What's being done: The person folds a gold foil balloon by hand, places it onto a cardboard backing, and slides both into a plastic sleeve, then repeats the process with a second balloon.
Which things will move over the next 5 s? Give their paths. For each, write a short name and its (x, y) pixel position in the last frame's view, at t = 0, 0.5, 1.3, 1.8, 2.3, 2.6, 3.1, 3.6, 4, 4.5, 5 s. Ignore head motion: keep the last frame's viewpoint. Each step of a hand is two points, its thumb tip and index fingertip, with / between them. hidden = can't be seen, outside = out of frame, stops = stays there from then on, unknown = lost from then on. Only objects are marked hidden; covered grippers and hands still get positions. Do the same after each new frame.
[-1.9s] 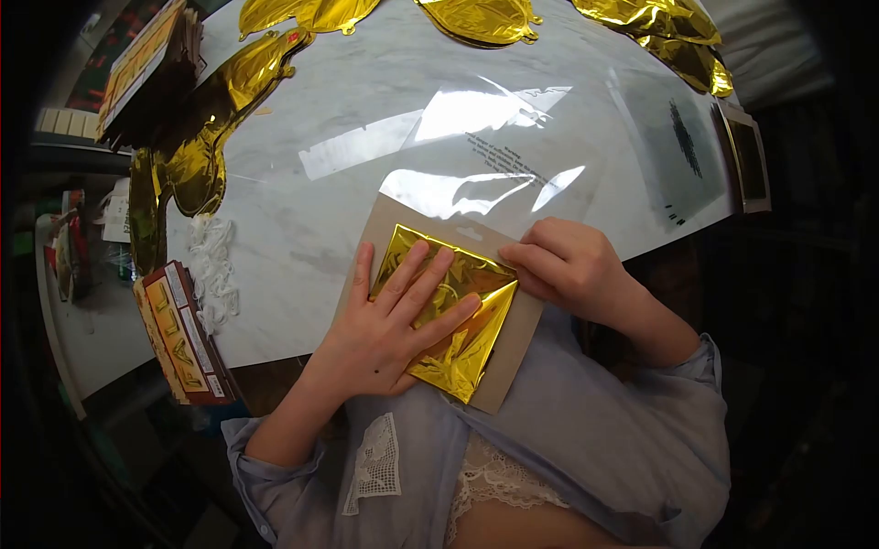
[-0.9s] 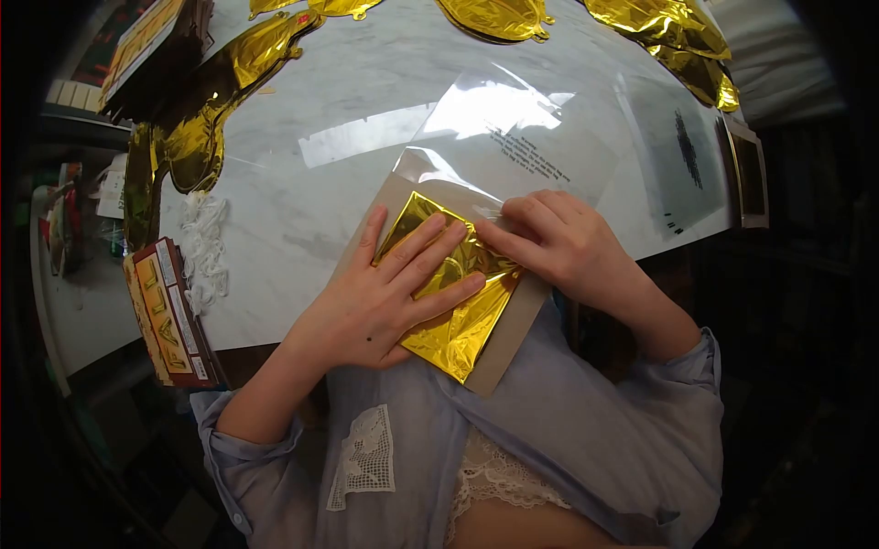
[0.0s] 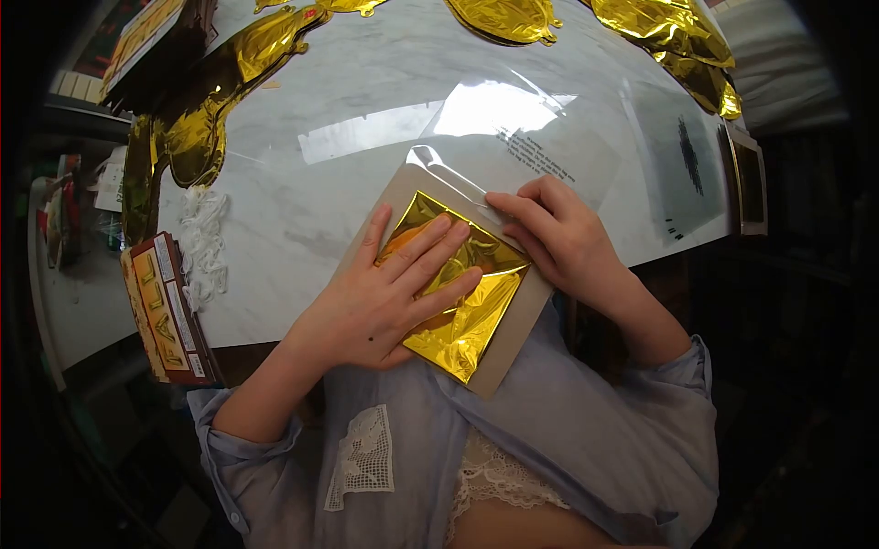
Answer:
folded gold foil balloon: (448, 285) (445, 286) (461, 280) (464, 282) (472, 280) (471, 272) (482, 248) (520, 193) (499, 220) (480, 237) (481, 232)
brown cardboard backing: (450, 279) (448, 277) (463, 272) (466, 274) (474, 272) (475, 263) (489, 238) (523, 191) (503, 209) (482, 226) (483, 222)
clear plastic sleeve: (514, 154) (511, 151) (520, 156) (515, 158) (517, 172) (524, 171) (535, 178) (527, 187) (504, 204) (483, 222) (485, 218)
left hand: (430, 333)/(478, 271) (429, 333)/(478, 273) (436, 328)/(496, 269) (437, 334)/(496, 274) (443, 338)/(504, 275) (434, 342)/(469, 327) (449, 322)/(473, 304) (482, 295)/(493, 282) (471, 290)/(496, 273) (453, 318)/(484, 303) (459, 313)/(481, 300)
right hand: (512, 231)/(495, 197) (512, 242)/(495, 220) (520, 238)/(519, 228) (538, 261)/(535, 249) (502, 231)/(467, 179) (489, 231)/(451, 177) (474, 252)/(438, 189) (475, 261)/(426, 203) (518, 128)/(511, 101) (459, 146)/(469, 147) (507, 146)/(519, 152)

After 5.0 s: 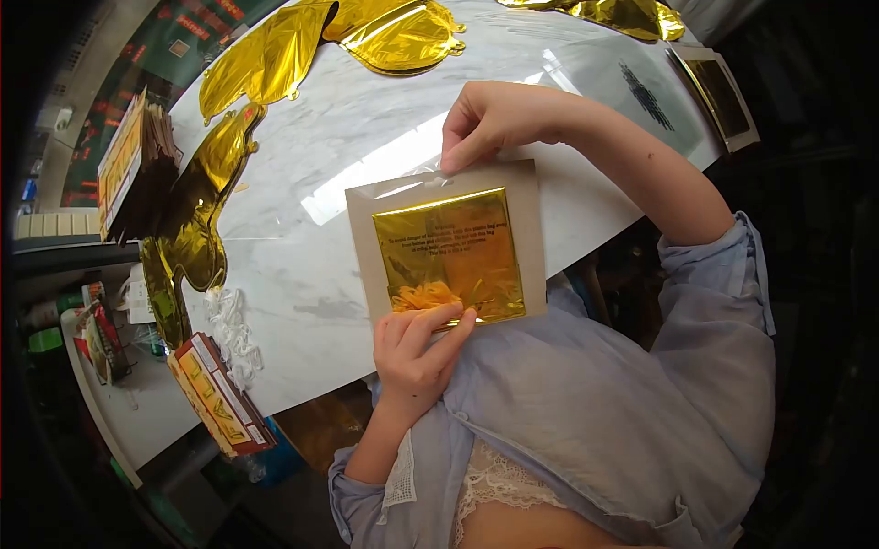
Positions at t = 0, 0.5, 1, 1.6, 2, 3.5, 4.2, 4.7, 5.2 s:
folded gold foil balloon: (449, 257) (441, 253) (438, 248) (431, 243) (417, 247) (423, 261) (420, 261) stops
brown cardboard backing: (448, 247) (441, 244) (436, 240) (429, 236) (417, 240) (421, 253) (416, 253) stops
clear plastic sleeve: (448, 243) (441, 240) (436, 237) (429, 233) (417, 239) (421, 252) (416, 250) stops
left hand: (458, 333)/(470, 317) (463, 326)/(468, 310) (462, 323)/(464, 304) (458, 316)/(460, 299) (462, 339)/(459, 320) (435, 338)/(435, 320) stops
right hand: (442, 173)/(459, 171) (407, 167)/(430, 173) (388, 174)/(407, 175) (419, 155)/(414, 142) (469, 318)/(444, 306) (446, 174)/(422, 163) (358, 203)/(371, 194) (382, 194)/(358, 192) (366, 195)/(357, 196)

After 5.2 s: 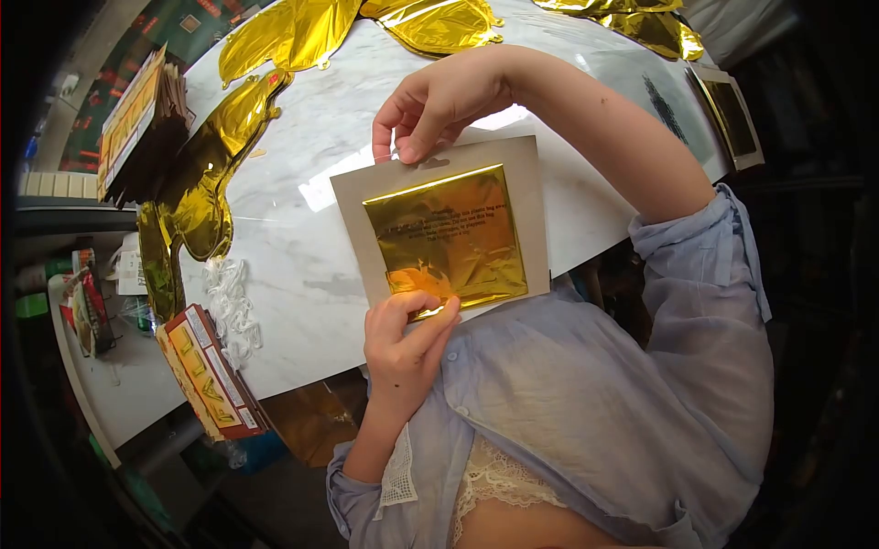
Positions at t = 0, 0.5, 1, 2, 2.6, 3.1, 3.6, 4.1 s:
folded gold foil balloon: (444, 239) (443, 241) (444, 239) (440, 225) (434, 224) (428, 224) (424, 218) (433, 219)
brown cardboard backing: (442, 231) (441, 233) (444, 231) (440, 217) (433, 216) (426, 216) (423, 210) (430, 211)
clear plastic sleeve: (442, 229) (441, 230) (444, 228) (440, 216) (433, 214) (426, 214) (423, 210) (430, 211)
left hand: (453, 321)/(456, 301) (454, 320)/(455, 302) (453, 319)/(454, 298) (455, 325)/(461, 307) (460, 327)/(462, 303) (450, 325)/(462, 300) (446, 328)/(461, 301) (412, 311)/(407, 281)
right hand: (401, 168)/(388, 170) (401, 176)/(369, 169) (430, 158)/(403, 139) (396, 146)/(404, 143) (378, 151)/(397, 131) (477, 301)/(472, 292) (466, 280)/(459, 266) (514, 264)/(516, 240)

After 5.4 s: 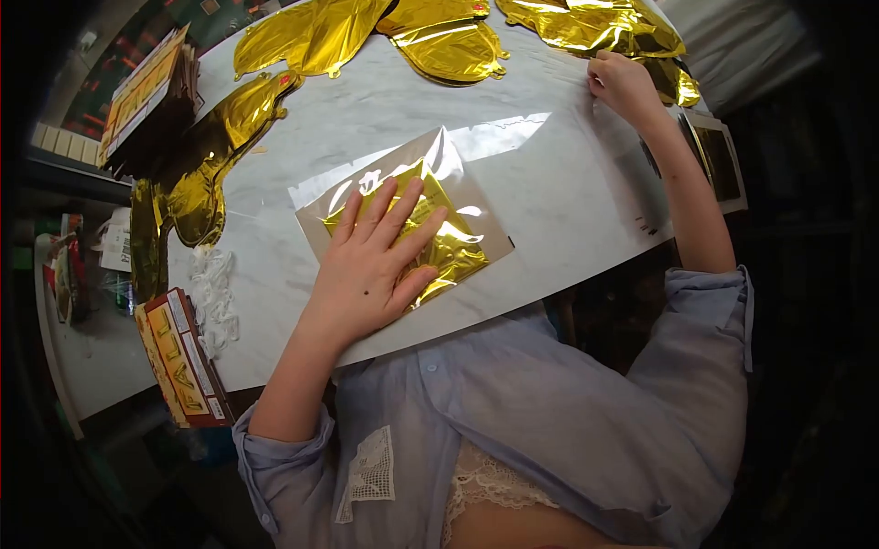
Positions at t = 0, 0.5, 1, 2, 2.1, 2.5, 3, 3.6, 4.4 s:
folded gold foil balloon: (408, 236) (410, 235) (409, 232) (410, 233) (412, 233) (411, 240) (411, 249) (423, 276) (421, 279)
brown cardboard backing: (405, 228) (407, 226) (405, 225) (406, 224) (408, 225) (408, 232) (408, 241) (420, 265) (423, 268)
clear plastic sleeve: (405, 228) (407, 226) (405, 225) (406, 224) (408, 225) (408, 232) (408, 241) (420, 265) (423, 268)
right hand: (592, 78)/(598, 75) (565, 270)/(568, 262) (520, 273)/(535, 273) (529, 265)/(530, 257) (533, 273)/(535, 266) (583, 288)/(577, 281) (511, 322)/(493, 270) (504, 299)/(513, 292) (484, 333)/(446, 311)

